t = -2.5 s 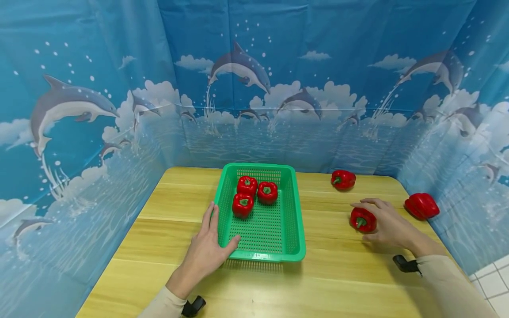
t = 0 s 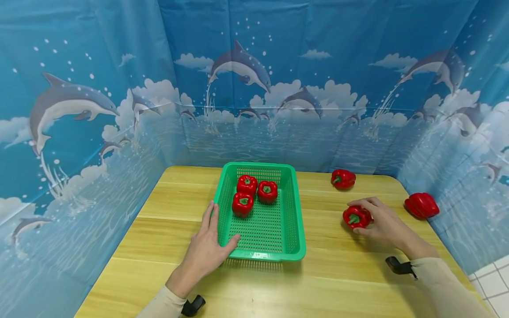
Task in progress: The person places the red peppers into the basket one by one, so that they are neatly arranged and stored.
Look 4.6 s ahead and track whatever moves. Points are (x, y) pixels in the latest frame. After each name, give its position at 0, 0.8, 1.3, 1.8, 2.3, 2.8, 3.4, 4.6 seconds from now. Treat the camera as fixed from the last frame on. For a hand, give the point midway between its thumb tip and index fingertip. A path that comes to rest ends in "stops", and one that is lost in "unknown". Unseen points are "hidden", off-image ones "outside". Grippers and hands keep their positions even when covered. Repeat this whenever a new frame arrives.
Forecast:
red bell pepper: (357, 217) (347, 210) (335, 207) (324, 206) (316, 201) (308, 198) (295, 197) (269, 193)
right hand: (359, 218) (350, 211) (341, 208) (330, 206) (320, 203) (312, 199) (300, 199) (277, 194)

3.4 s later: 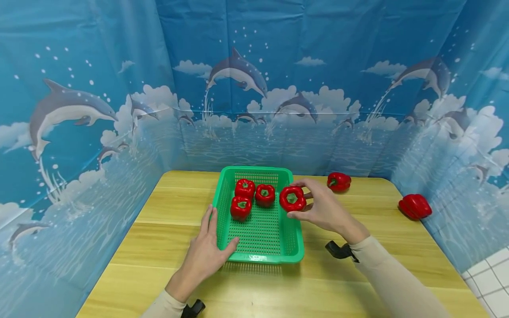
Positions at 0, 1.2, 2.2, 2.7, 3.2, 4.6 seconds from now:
red bell pepper: (293, 199) (267, 196) (262, 205) (260, 208) stops
right hand: (298, 200) (275, 197) (269, 206) (269, 206) (270, 205) (300, 184)

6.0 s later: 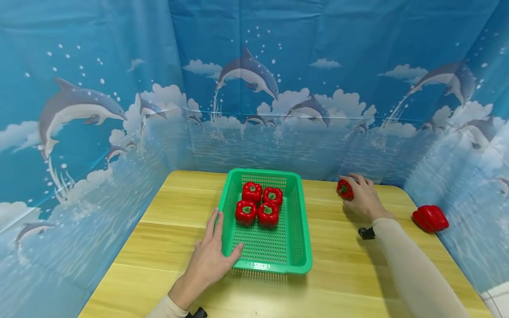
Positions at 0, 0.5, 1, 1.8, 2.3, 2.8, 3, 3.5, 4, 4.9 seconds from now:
red bell pepper: (346, 189) (345, 190) (345, 192) (346, 194) (342, 194) (336, 194) (333, 196) (326, 195) (320, 194) (295, 196)
right hand: (349, 189) (350, 189) (350, 191) (352, 192) (347, 193) (340, 193) (337, 193) (331, 194) (324, 192) (299, 194)

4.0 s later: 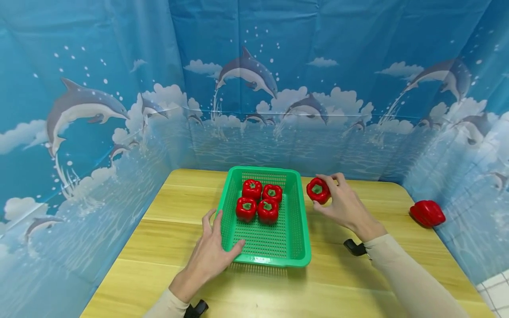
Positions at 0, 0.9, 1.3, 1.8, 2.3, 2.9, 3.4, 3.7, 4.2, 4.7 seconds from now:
red bell pepper: (318, 190) (293, 192) (279, 197) (264, 204) (254, 212) (244, 224) (241, 225) stops
right hand: (323, 189) (297, 190) (283, 196) (268, 205) (258, 214) (249, 223) (245, 225) (246, 225) (249, 224) (258, 222)

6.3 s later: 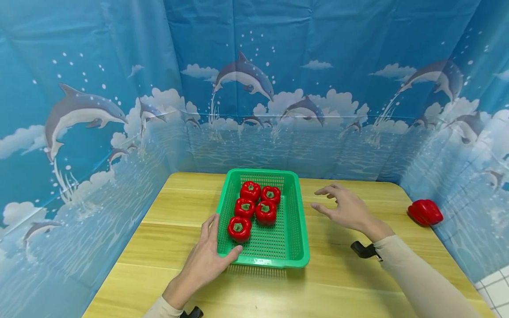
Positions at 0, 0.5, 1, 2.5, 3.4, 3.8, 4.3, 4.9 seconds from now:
red bell pepper: (425, 213) (425, 213) (425, 213) (410, 213) (401, 209) (393, 208) (381, 205) (367, 204)
right hand: (321, 200) (360, 202) (393, 200) (411, 210) (402, 206) (395, 205) (384, 202) (372, 203)

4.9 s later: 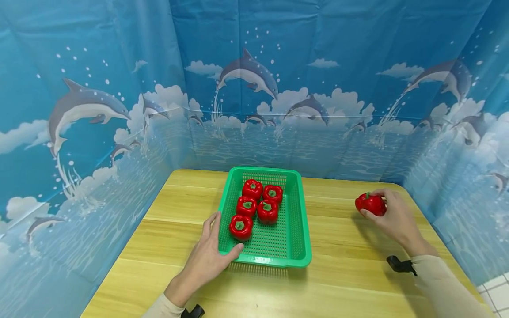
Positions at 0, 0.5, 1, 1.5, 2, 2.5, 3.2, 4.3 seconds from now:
red bell pepper: (371, 205) (356, 205) (343, 205) (328, 205) (318, 205) (306, 206) (290, 206) (270, 211)
right hand: (375, 204) (362, 205) (348, 206) (335, 206) (324, 207) (313, 208) (296, 208) (275, 208)

